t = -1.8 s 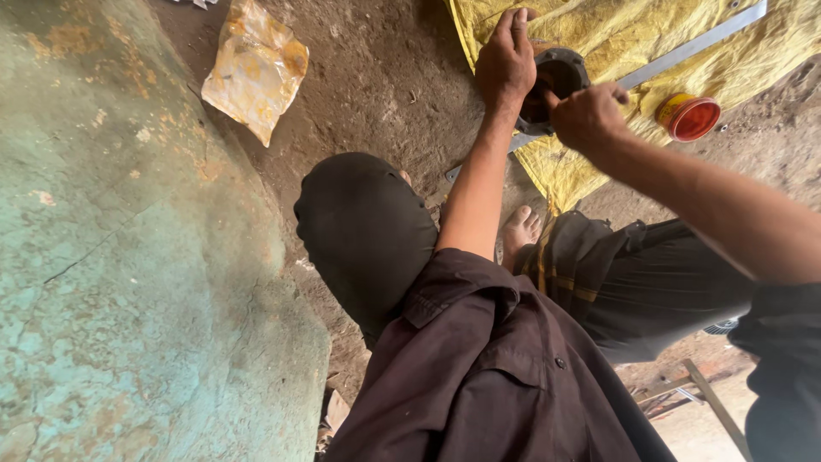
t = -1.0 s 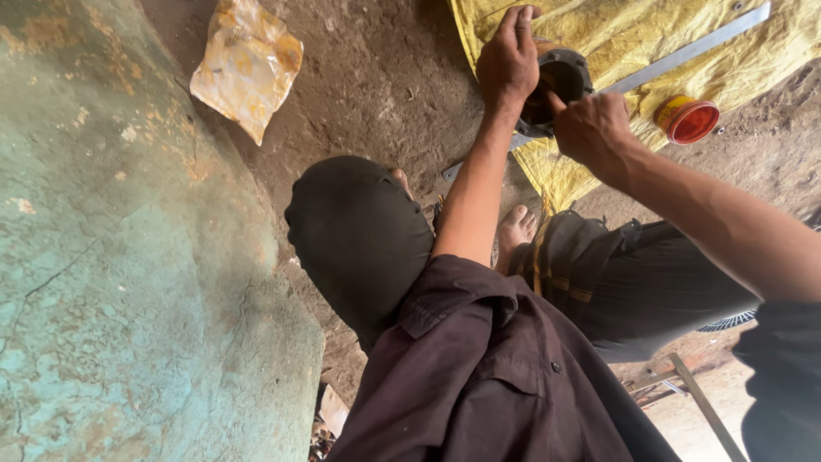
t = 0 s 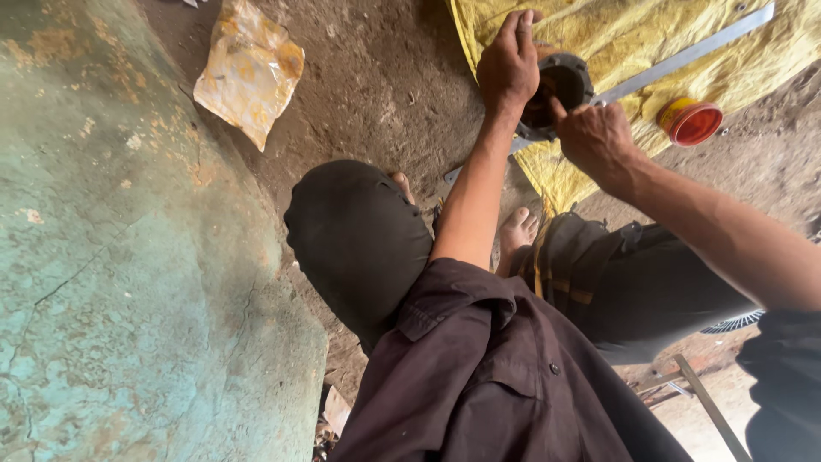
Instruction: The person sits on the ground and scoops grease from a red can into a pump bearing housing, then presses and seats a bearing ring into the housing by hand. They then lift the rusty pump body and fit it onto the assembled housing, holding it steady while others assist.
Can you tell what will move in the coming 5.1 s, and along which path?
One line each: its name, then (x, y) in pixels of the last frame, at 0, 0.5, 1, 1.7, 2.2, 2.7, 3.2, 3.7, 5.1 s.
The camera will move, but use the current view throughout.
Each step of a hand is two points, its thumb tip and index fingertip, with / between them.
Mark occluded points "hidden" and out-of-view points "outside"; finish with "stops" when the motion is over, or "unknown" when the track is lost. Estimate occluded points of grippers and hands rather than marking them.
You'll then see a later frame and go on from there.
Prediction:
round rusty bearing housing with dark rim: (554, 94) (556, 91) (550, 82) (551, 78) (547, 79) (561, 84) (558, 88) (543, 79) (546, 75)
left hand: (526, 7)/(540, 1) (526, 8)/(538, 6) (521, 5)/(536, 4) outside (509, 7)/(524, 10) (516, 16)/(530, 16) (515, 13)/(528, 11) (513, 3)/(515, 5) outside/(517, 4)
right hand: (568, 122)/(551, 95) (599, 81)/(554, 90) (587, 57)/(529, 81) (585, 45)/(551, 66) (587, 38)/(545, 81) (531, 82)/(541, 116) (549, 119)/(551, 104) (543, 94)/(561, 84) (535, 97)/(541, 97)

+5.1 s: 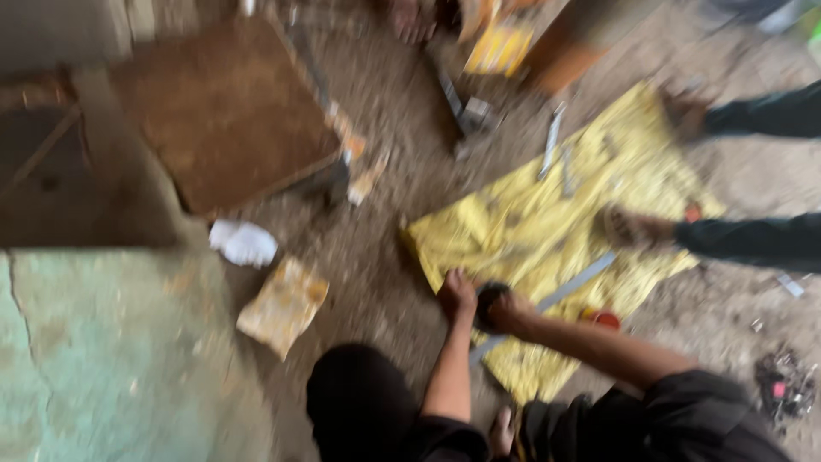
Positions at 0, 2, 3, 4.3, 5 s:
round rusty bearing housing with dark rim: (491, 307) (476, 297) (467, 300) (472, 292) (468, 300)
left hand: (459, 262)/(461, 267) (463, 223)/(452, 224) (357, 138)/(345, 111) (298, 110)/(297, 104) (298, 110)/(295, 106)
right hand: (489, 323)/(493, 323) (458, 311)/(456, 296) (462, 310)/(462, 293) (465, 291)/(455, 277) (454, 294)/(448, 278)

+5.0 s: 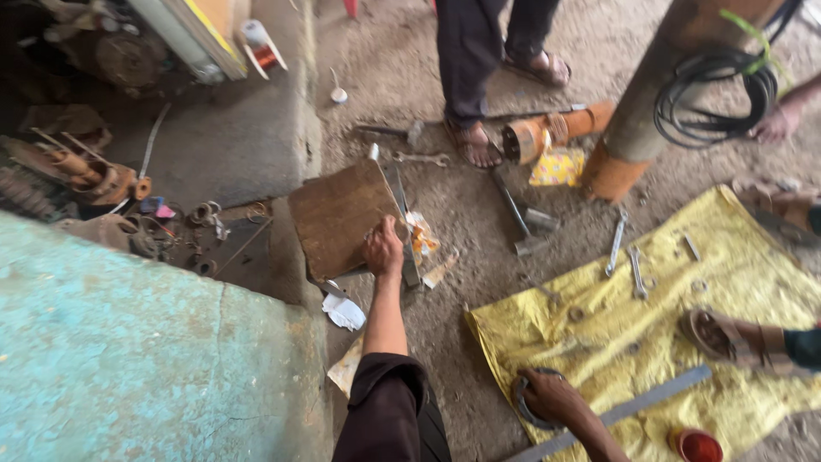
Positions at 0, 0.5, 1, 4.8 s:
round rusty bearing housing with dark rim: (538, 397) (545, 403) (544, 410) (552, 414)
right hand: (522, 388)/(518, 372) (553, 401)/(546, 389) (531, 414)/(530, 410) (589, 434)/(559, 419)

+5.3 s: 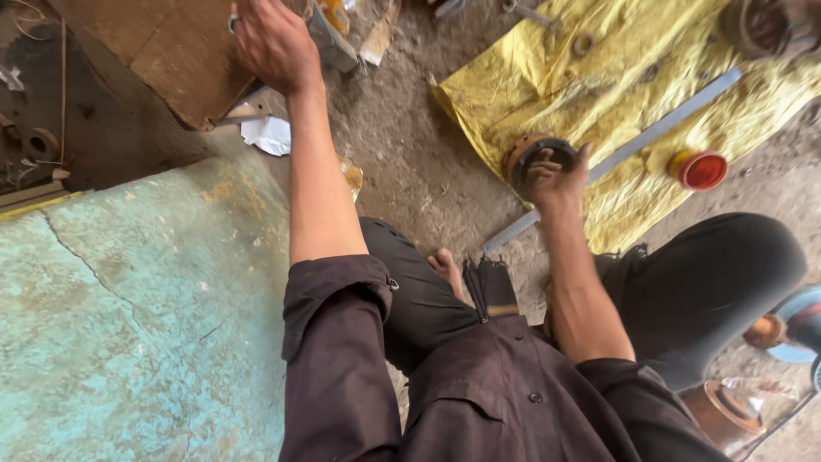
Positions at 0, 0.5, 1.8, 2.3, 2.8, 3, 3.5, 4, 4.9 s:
round rusty bearing housing with dark rim: (541, 166) (545, 163) (584, 147) (583, 171) (577, 174) (576, 173) (571, 174) (575, 173) (582, 173)
left hand: outside outside outside outside outside outside outside outside (326, 14)/(337, 33)
right hand: (588, 146)/(551, 145) (507, 166)/(564, 127) (567, 122)/(609, 84) (529, 146)/(564, 114) (526, 164)/(551, 140) (524, 167)/(547, 147) (528, 167)/(545, 155) (526, 168)/(548, 149) (534, 187)/(543, 163)

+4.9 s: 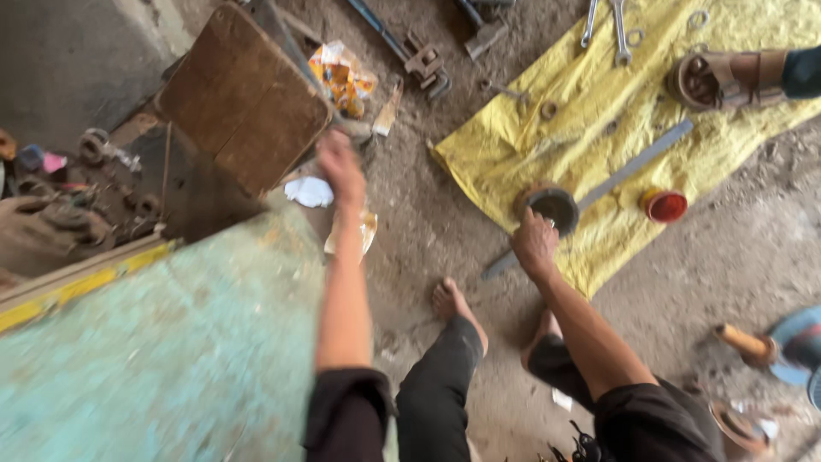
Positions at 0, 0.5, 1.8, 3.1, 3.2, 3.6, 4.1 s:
handful of small metal nuts: hidden (536, 440) hidden outside outside hidden hidden
left hand: (337, 122)/(346, 130) outside/(516, 402) outside outside outside outside outside
right hand: (516, 224)/(522, 204) (587, 377)/(533, 370) outside outside outside unknown

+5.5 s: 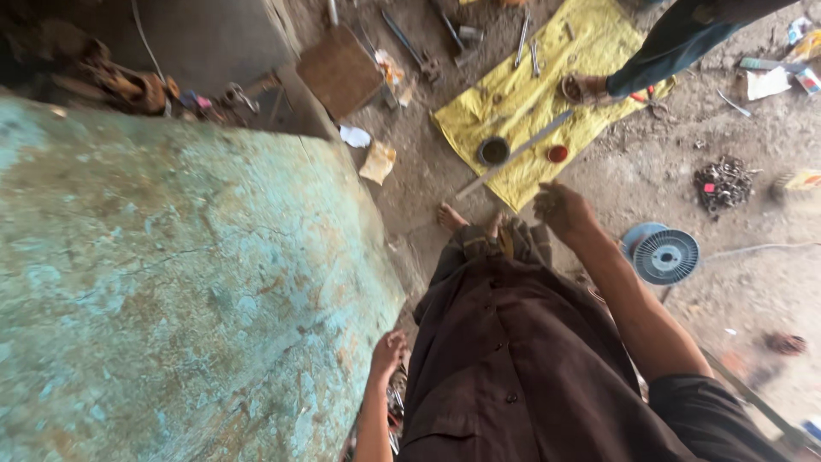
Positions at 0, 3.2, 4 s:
left hand: (405, 328)/(407, 324) (488, 262)/(486, 262) (485, 263)/(484, 261)
right hand: (552, 181)/(537, 183) (539, 151)/(538, 152) (530, 191)/(528, 191)

